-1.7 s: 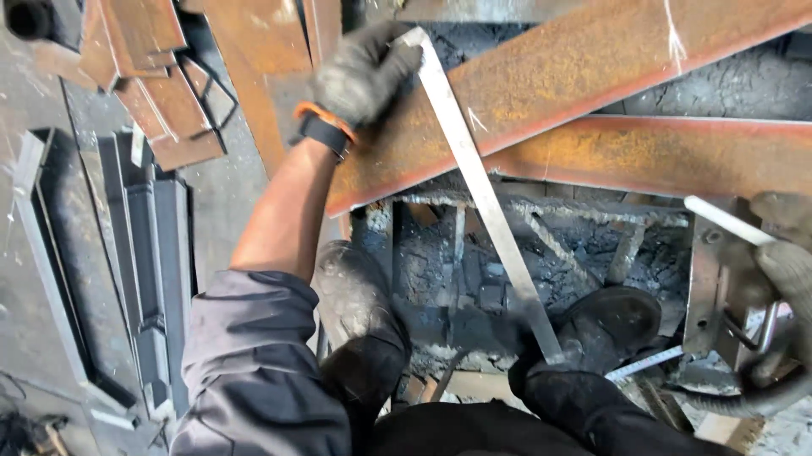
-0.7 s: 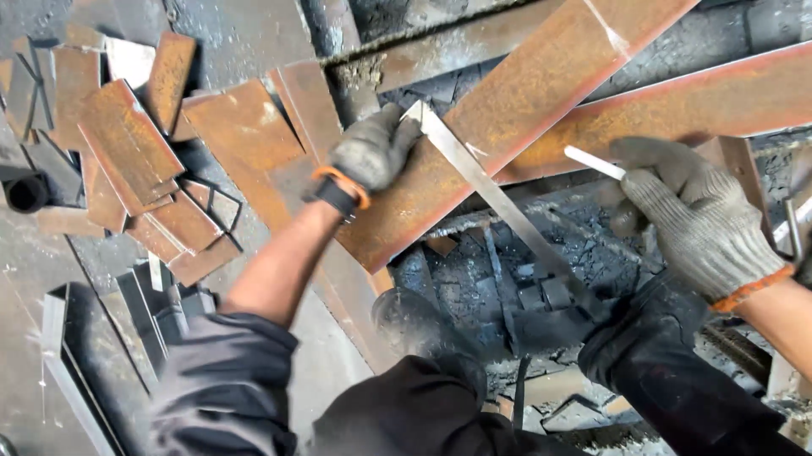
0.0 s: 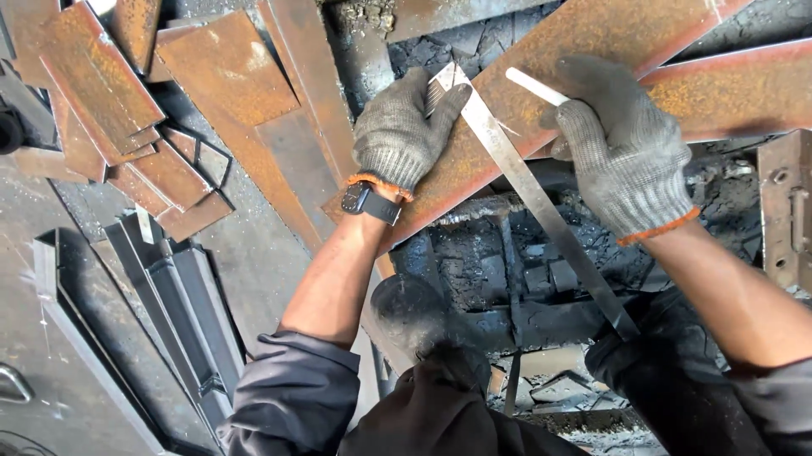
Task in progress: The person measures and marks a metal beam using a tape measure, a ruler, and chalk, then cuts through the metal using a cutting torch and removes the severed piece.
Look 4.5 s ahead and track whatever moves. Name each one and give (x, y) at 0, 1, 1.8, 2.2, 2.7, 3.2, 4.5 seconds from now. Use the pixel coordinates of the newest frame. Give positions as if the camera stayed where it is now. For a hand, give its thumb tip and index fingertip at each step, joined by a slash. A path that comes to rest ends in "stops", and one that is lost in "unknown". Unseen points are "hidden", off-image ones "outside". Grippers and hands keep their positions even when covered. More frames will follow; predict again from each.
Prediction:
white chalk stick: (539, 89) (544, 86) (532, 95) (537, 94) (528, 98) (515, 100) (477, 90)
right hand: (565, 103)/(565, 68) (572, 104)/(573, 72) (557, 113)/(560, 76) (559, 114)/(563, 80) (552, 117)/(556, 83) (538, 122)/(537, 80) (501, 129)/(504, 93)

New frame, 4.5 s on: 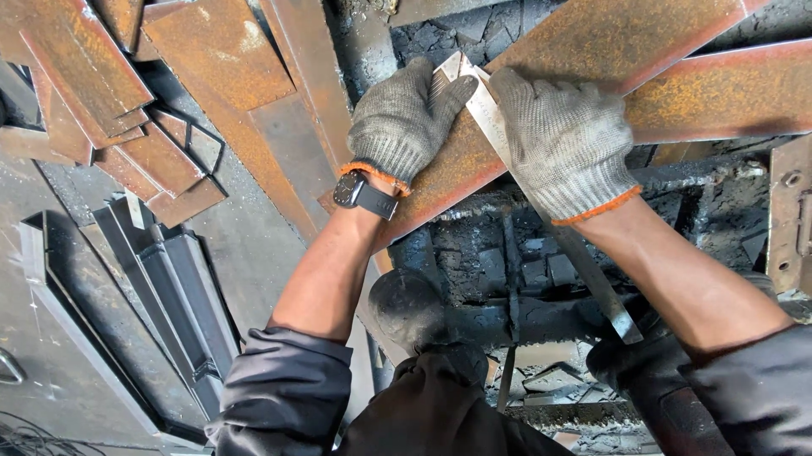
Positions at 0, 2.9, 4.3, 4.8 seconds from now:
steel L-shaped square ruler: (523, 175) outside hidden hidden
white chalk stick: (480, 73) (780, 216) hidden hidden
rusty angle-iron cutting guide with handle: (793, 215) (793, 215) (430, 92) (448, 105)
left hand: (473, 84)/(432, 87) (328, 54)/(334, 63) (416, 95)/(416, 101) (388, 140)/(362, 123)
right hand: (505, 115)/(508, 77) (799, 225)/(805, 241) unknown

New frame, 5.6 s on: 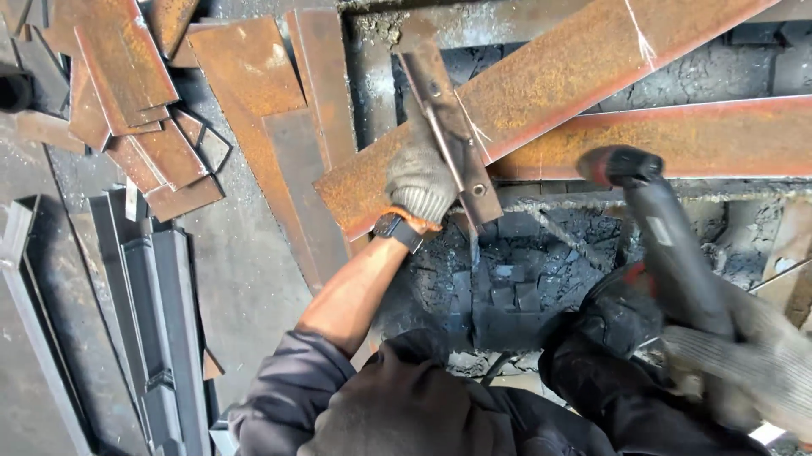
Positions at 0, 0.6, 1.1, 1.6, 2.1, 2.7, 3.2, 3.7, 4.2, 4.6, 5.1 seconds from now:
rusty angle-iron cutting guide with handle: (447, 137) (450, 145) (449, 146) (449, 152) (434, 187) (420, 205) (430, 120) (447, 165) (453, 153) stops
black cutting torch: (670, 247) (705, 183) (646, 192) (638, 199) (648, 205) (651, 194) (647, 213) (642, 214) (625, 219) stops
left hand: (457, 135)/(438, 127) (459, 150)/(431, 137) (463, 153)/(438, 137) (460, 152)/(420, 120) (442, 195)/(415, 157) (437, 206)/(400, 163) (419, 84)/(401, 70) (453, 171)/(425, 143) (463, 161)/(428, 131) (470, 165)/(437, 136) (465, 160)/(420, 120)
right hand: (680, 351)/(680, 303) (640, 272)/(658, 256) (605, 270)/(627, 242) (602, 271)/(613, 244) (620, 285)/(632, 247) (619, 271)/(628, 231) (622, 286)/(638, 245) (615, 283)/(617, 248) (608, 292)/(622, 269) (609, 293)/(625, 274) (605, 290)/(618, 265)

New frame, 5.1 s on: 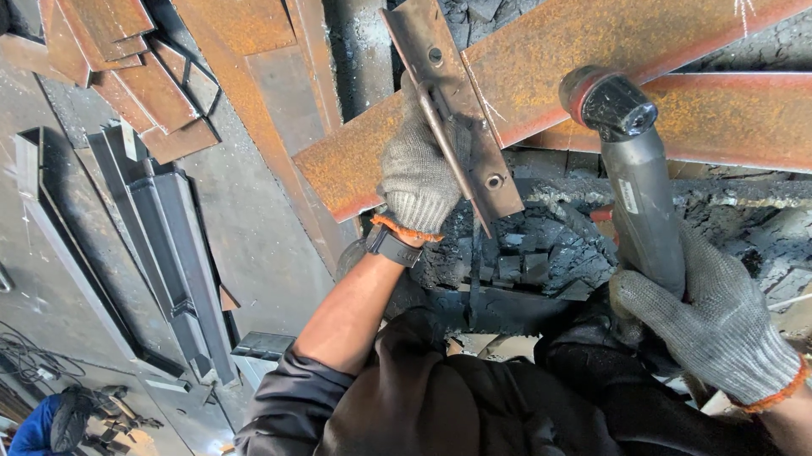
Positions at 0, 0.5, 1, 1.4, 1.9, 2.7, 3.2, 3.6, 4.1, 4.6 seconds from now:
rusty angle-iron cutting guide with handle: (453, 114) (447, 108) (452, 100) (448, 107) (444, 105) (445, 105) (449, 97) (448, 103) stops
black cutting torch: (641, 190) (617, 170) (543, 97) (493, 100) (484, 82) (479, 85) (483, 80) (481, 90) stops
left hand: (465, 124)/(412, 72) (460, 118)/(444, 117) (464, 122)/(440, 115) (468, 124)/(410, 65) (458, 115)/(399, 62) (455, 111)/(392, 59) (463, 139)/(450, 131) (459, 124)/(447, 129) (463, 109)/(395, 59) (459, 111)/(389, 58)
right hand: (615, 281)/(630, 249) (600, 262)/(626, 231) (539, 179)/(553, 166) (494, 162)/(520, 173) (486, 144)/(510, 145) (471, 149)/(522, 157) (479, 145)/(522, 145) (477, 152)/(517, 155) (478, 154)/(513, 155) (475, 146)/(517, 158)

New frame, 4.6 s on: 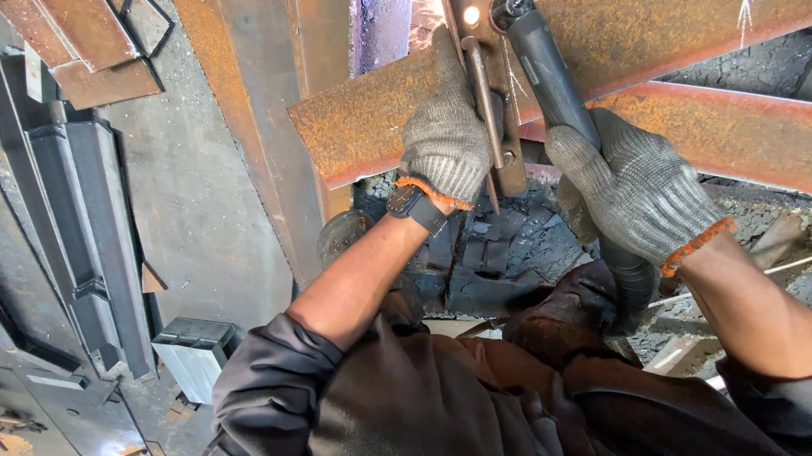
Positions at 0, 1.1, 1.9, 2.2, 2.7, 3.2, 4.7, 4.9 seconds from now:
black cutting torch: (548, 73) (548, 81) (547, 85) (550, 89) (551, 95) (554, 96) (559, 106) (558, 110)
right hand: (546, 129)/(564, 150) (550, 144)/(563, 153) (551, 147)/(567, 166) (552, 151)/(567, 162) (547, 156)/(566, 174) (557, 157)/(571, 185) (558, 168)/(577, 190) (562, 172)/(581, 194)

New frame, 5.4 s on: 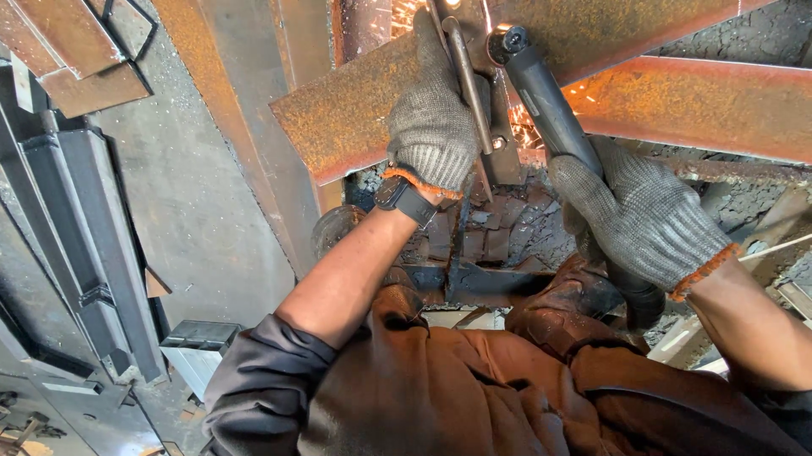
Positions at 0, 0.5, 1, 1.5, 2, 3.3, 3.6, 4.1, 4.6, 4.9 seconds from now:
black cutting torch: (546, 106) (544, 110) (545, 113) (549, 117) (551, 122) (552, 130) (551, 134) (553, 135) (552, 139) (556, 142)
left hand: (479, 82)/(412, 14) (478, 82)/(410, 14) (480, 80)/(409, 13) (477, 77)/(411, 8) (481, 78)/(414, 8) (483, 74)/(448, 39) (478, 75)/(428, 20) (480, 72)/(451, 41) (481, 70)/(442, 33) (483, 71)/(444, 26)
right hand: (547, 168)/(572, 189) (547, 167)/(568, 193) (555, 177)/(565, 163) (552, 172)/(563, 175) (554, 179)/(565, 177) (563, 192)/(577, 186) (555, 192)/(580, 202) (561, 193)/(571, 190) (563, 199)/(579, 186) (559, 196)/(577, 204)

